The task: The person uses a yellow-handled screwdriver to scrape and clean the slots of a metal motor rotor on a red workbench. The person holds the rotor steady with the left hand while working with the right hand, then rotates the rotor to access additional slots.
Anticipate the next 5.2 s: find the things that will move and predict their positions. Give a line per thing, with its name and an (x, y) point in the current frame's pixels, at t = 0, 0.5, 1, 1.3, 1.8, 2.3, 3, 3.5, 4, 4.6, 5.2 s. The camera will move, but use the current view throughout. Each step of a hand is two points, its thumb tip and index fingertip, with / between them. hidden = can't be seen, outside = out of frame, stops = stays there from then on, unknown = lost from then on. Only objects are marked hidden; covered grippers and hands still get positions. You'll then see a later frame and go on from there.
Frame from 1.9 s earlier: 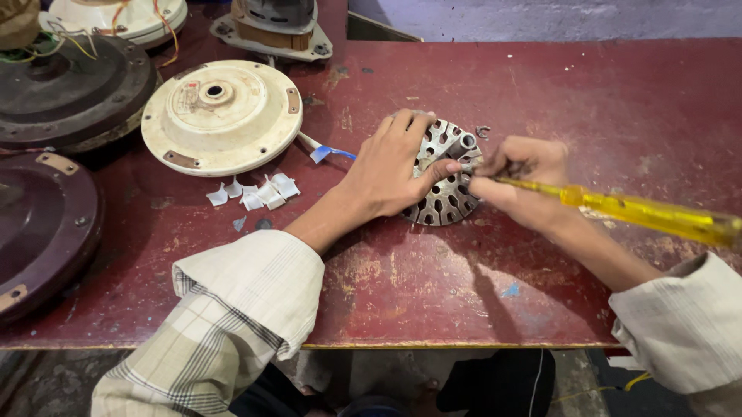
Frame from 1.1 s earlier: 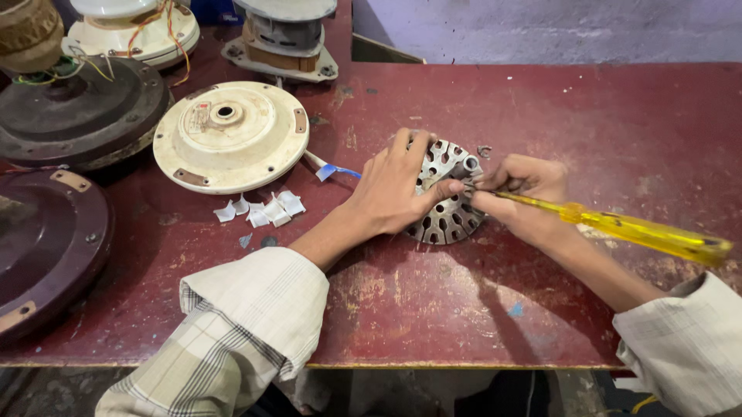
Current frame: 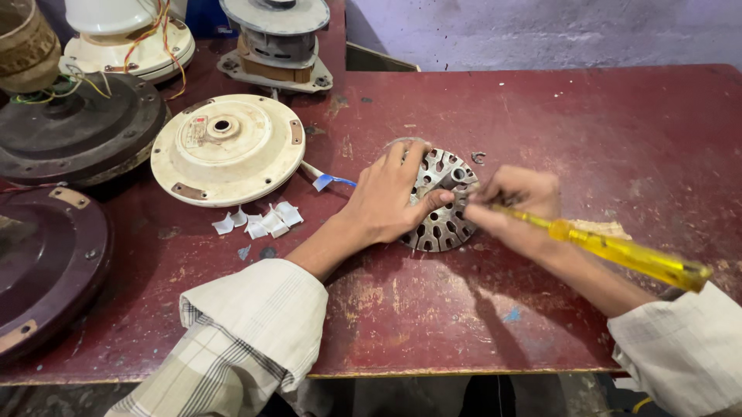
yellow-handled screwdriver: (582, 237) (573, 245) (576, 235) (572, 225) (569, 231) (581, 213) (573, 227) (573, 241) (574, 238) (574, 234) (561, 245)
right hand: (472, 195)/(480, 198) (468, 196)/(476, 194) (471, 190)/(477, 192) (472, 182)/(475, 184) (469, 186)/(476, 187) (474, 178)/(479, 181) (475, 176)/(484, 180) (474, 191)/(482, 193) (471, 191)/(481, 192) (474, 184)/(483, 185) (464, 197)/(473, 193)

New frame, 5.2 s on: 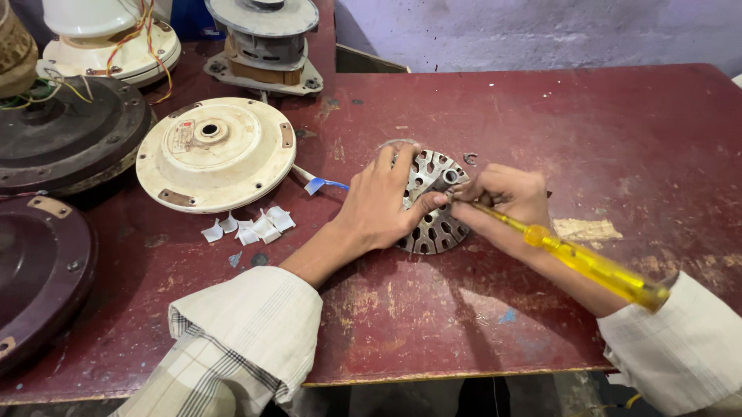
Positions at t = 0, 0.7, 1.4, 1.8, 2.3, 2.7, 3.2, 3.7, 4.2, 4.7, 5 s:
yellow-handled screwdriver: (556, 247) (573, 233) (582, 247) (579, 258) (576, 262) (583, 262) (592, 228) (584, 257) (577, 255) (566, 269) (564, 268)
right hand: (459, 199)/(468, 195) (459, 206)/(467, 203) (472, 208)/(477, 204) (465, 216)/(471, 209) (466, 218)/(471, 210) (467, 213)/(474, 210) (472, 215)/(474, 210) (473, 212)/(478, 205) (468, 212)/(473, 203) stops

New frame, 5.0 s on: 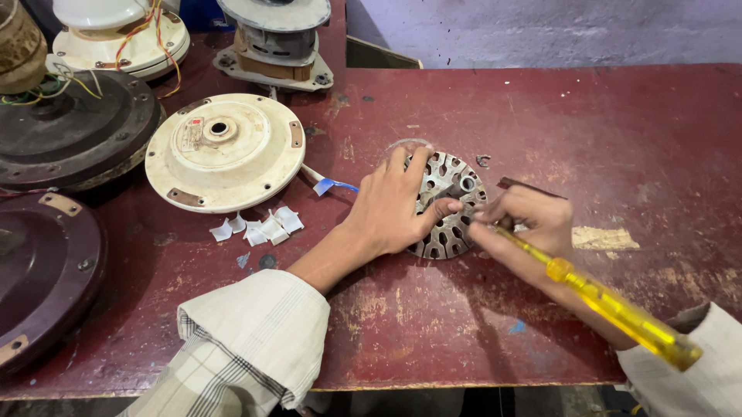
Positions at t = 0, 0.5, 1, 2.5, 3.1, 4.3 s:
yellow-handled screwdriver: (577, 283) (576, 263) (578, 281) (583, 266) (587, 263) (595, 275)

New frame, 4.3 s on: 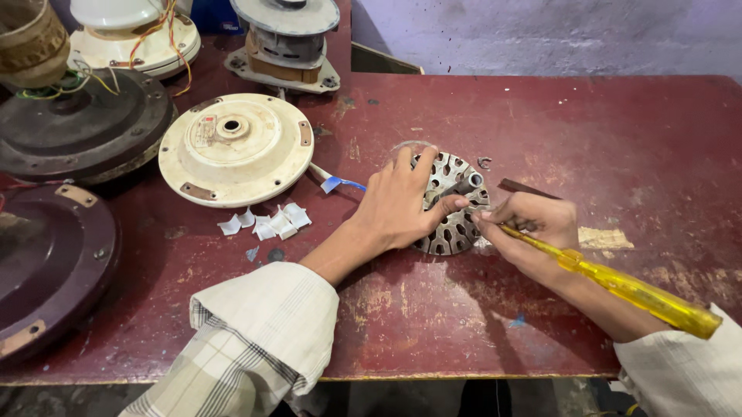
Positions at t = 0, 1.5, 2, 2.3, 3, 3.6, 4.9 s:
yellow-handled screwdriver: (592, 270) (593, 249) (583, 264) (594, 254) (571, 276) (603, 249) (485, 191)
right hand: (478, 214)/(489, 218) (484, 206)/(495, 208) (480, 213)/(489, 216) (482, 204)/(493, 211) (475, 226)/(483, 222) (478, 220)/(488, 220) (510, 143)/(522, 134)

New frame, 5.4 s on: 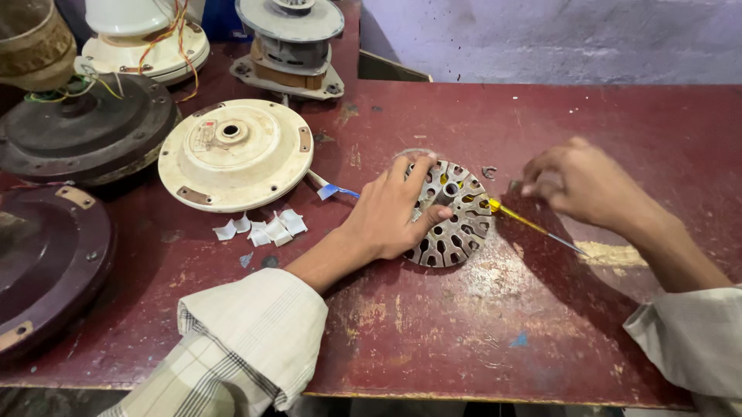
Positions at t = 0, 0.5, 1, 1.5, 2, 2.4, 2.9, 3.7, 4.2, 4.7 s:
small dark flat scraper strip: (518, 188) (529, 178) (468, 214) (429, 218) (401, 216) (405, 219) (392, 223) hidden hidden hidden
right hand: (530, 187)/(529, 185) (500, 187)/(498, 171) (493, 211)/(472, 213) (482, 228)/(471, 217) (473, 231)/(467, 218) (482, 231)/(470, 223) (479, 231)/(475, 227) (471, 230)/(486, 226) (474, 228)/(472, 222) (474, 224)/(476, 222)

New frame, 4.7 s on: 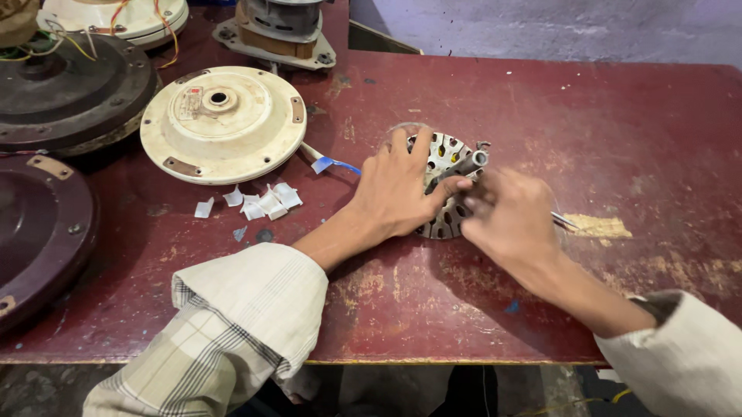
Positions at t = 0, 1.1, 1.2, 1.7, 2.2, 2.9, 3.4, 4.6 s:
small dark flat scraper strip: hidden hidden hidden hidden hidden (477, 175) (509, 147) (494, 187)
left hand: (467, 183)/(424, 130) (468, 182)/(422, 133) (469, 181)/(421, 133) (464, 182)/(419, 130) (465, 182)/(421, 128) (456, 175)/(411, 127) (447, 182)/(417, 100) (458, 184)/(417, 113)
right hand: (477, 200)/(479, 198) (469, 188)/(479, 181) (468, 184)/(480, 181) (467, 187)/(475, 183) (467, 185)/(477, 177) (483, 192)/(471, 187) (510, 156)/(510, 147) (480, 189)/(473, 172)

